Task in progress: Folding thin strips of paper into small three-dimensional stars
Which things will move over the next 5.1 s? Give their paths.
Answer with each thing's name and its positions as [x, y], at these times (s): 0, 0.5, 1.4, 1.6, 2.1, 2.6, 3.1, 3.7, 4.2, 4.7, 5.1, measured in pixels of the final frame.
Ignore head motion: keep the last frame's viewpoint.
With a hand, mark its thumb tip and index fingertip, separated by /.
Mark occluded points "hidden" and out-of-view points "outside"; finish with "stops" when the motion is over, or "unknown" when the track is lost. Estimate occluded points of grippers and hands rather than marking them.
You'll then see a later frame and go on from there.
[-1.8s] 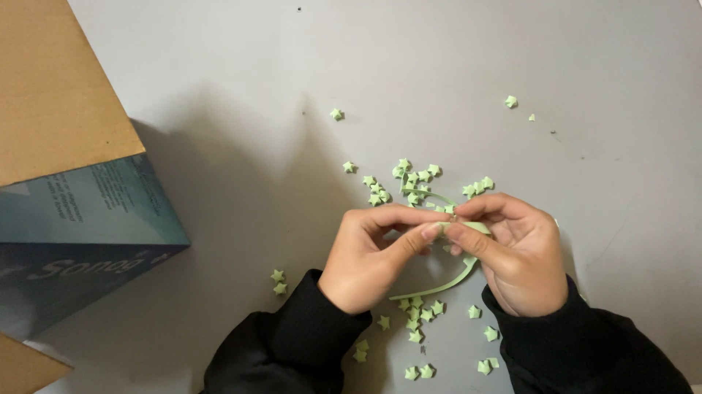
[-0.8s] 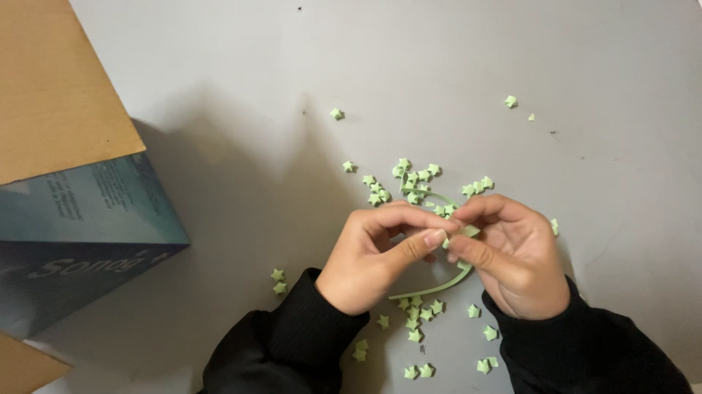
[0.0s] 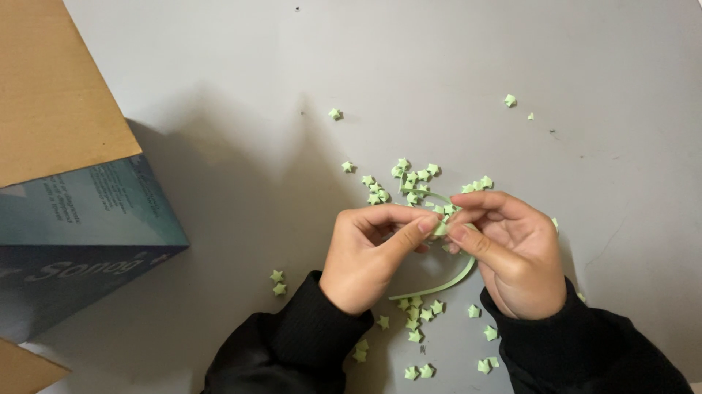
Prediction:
left hand: [431, 222]/[436, 222] [439, 233]/[452, 228] [439, 233]/[465, 226] [436, 226]/[452, 222] [431, 221]/[439, 221] [436, 225]/[445, 227] [439, 228]/[441, 214] [441, 233]/[450, 224] [429, 219]/[441, 219] [436, 228]/[444, 223] [444, 228]/[449, 219]

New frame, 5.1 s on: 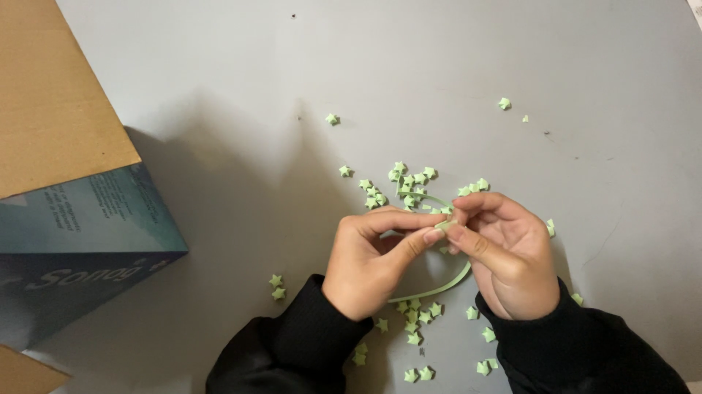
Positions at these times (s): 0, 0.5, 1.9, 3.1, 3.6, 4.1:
light green paper strip star: [444, 227] [438, 232] [432, 234] [445, 231] [436, 226] [429, 229]
left hand: [439, 231]/[444, 221] [449, 241]/[446, 220] [440, 237]/[439, 223] [436, 235]/[452, 224] [431, 222]/[434, 221] [443, 242]/[431, 230]
right hand: [453, 233]/[456, 207] [453, 233]/[454, 209] [444, 233]/[438, 236] [452, 236]/[462, 239] [442, 230]/[438, 222] [433, 237]/[433, 220]

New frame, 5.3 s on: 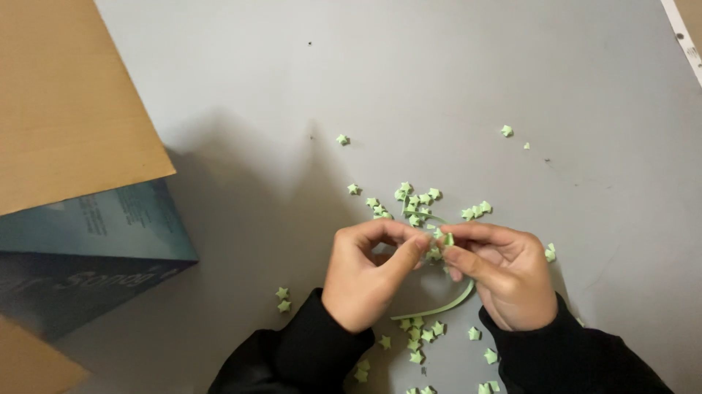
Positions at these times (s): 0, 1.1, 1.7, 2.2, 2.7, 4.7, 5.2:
light green paper strip star: [448, 240] [446, 256] [441, 251] [441, 250] [438, 251] [464, 254] [448, 265]
left hand: [426, 237]/[427, 246] [412, 250]/[423, 256] [412, 256]/[419, 256] [413, 255]/[417, 255] [400, 245]/[414, 255] unknown
right hand: [447, 257]/[444, 232] [454, 271]/[445, 244] [452, 265]/[443, 240] [454, 262]/[444, 239] [445, 268]/[442, 240] [472, 273]/[464, 240] [454, 284]/[448, 259]

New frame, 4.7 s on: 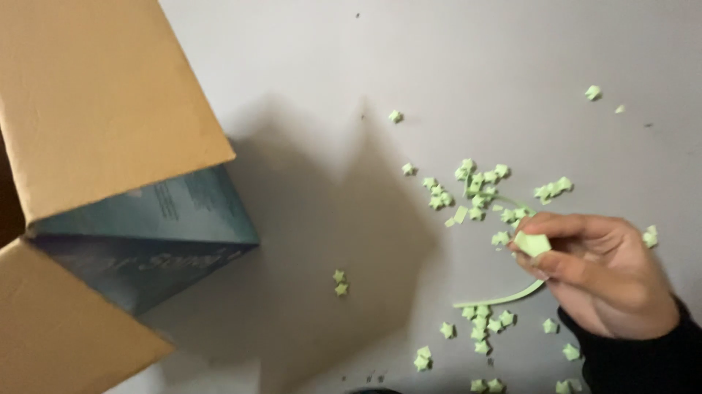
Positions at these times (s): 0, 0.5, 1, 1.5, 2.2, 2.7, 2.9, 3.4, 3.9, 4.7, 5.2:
light green paper strip star: [532, 244] [515, 260] [513, 262] [512, 259] [513, 276] [514, 277] [514, 276] [506, 266] [504, 265] [495, 251] [494, 253]
right hand: [542, 266]/[532, 229] [520, 280]/[513, 251] [518, 282]/[516, 255] [515, 279]/[512, 251] [516, 292]/[512, 263] [515, 290]/[510, 265] [514, 289]/[509, 263] [508, 279]/[499, 256] [504, 280]/[501, 255] [510, 256]/[502, 252] [512, 257]/[508, 257]

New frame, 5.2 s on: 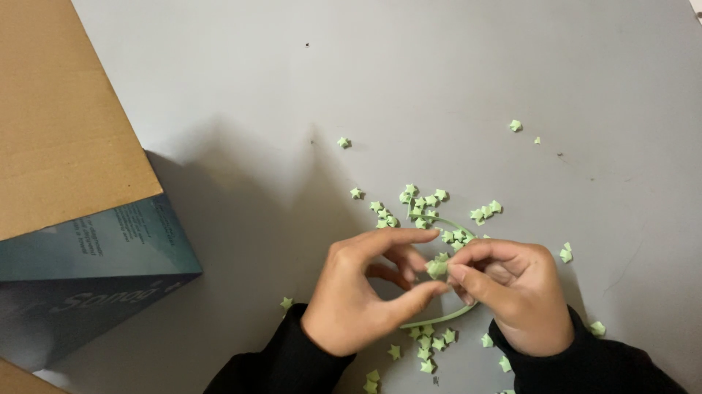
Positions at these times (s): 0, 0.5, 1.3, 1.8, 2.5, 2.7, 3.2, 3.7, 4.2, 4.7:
light green paper strip star: [437, 268] [437, 282] [432, 279] [431, 290] [435, 271] [438, 270] [422, 245] [439, 259] [444, 261] [449, 263]
left hand: [446, 285]/[441, 241] [449, 288]/[449, 272] [453, 296]/[445, 268] [450, 291]/[443, 282] [438, 278]/[435, 272] [438, 272]/[436, 270] [418, 247]/[423, 241] [429, 259]/[438, 261] [431, 259]/[439, 263] [433, 259]/[432, 264]
right hand: [453, 271]/[450, 271] [451, 277]/[449, 274] [446, 277]/[444, 282] [445, 286]/[446, 290] [452, 273]/[449, 286] [451, 269]/[449, 283] [453, 248]/[448, 230] [436, 264]/[448, 249] [441, 268]/[447, 250] [446, 272]/[448, 251]

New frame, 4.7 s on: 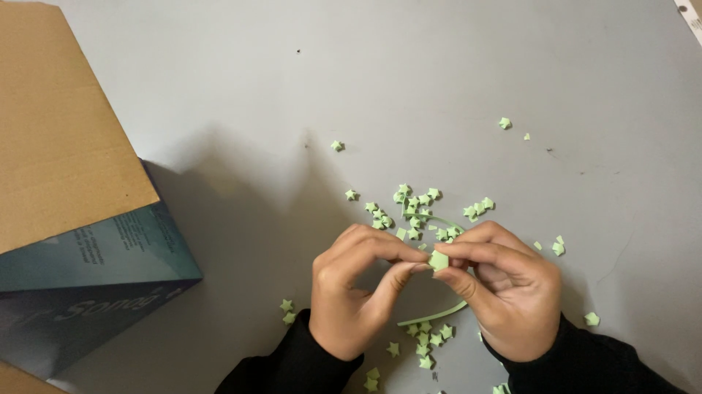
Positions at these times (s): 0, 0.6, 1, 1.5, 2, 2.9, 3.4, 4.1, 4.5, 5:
light green paper strip star: [439, 260] [439, 263] [438, 264] [437, 269] [446, 272] [444, 275] [448, 273] [445, 274] [443, 275] [453, 273]
left hand: [422, 257]/[422, 261] [416, 258]/[419, 262] [415, 258]/[419, 262] [414, 262]/[418, 269] [426, 270]/[430, 270] [424, 271]/[425, 272] [424, 271]/[428, 270] [428, 272]/[428, 274] [426, 272]/[423, 276] [431, 274]/[432, 274]
right hand: [438, 269]/[439, 249] [437, 272]/[440, 252] [436, 275]/[437, 252] [434, 283]/[433, 255] [437, 289]/[443, 265] [433, 291]/[441, 268] [444, 290]/[444, 267] [438, 293]/[447, 270] [435, 296]/[443, 271] [448, 292]/[446, 269]

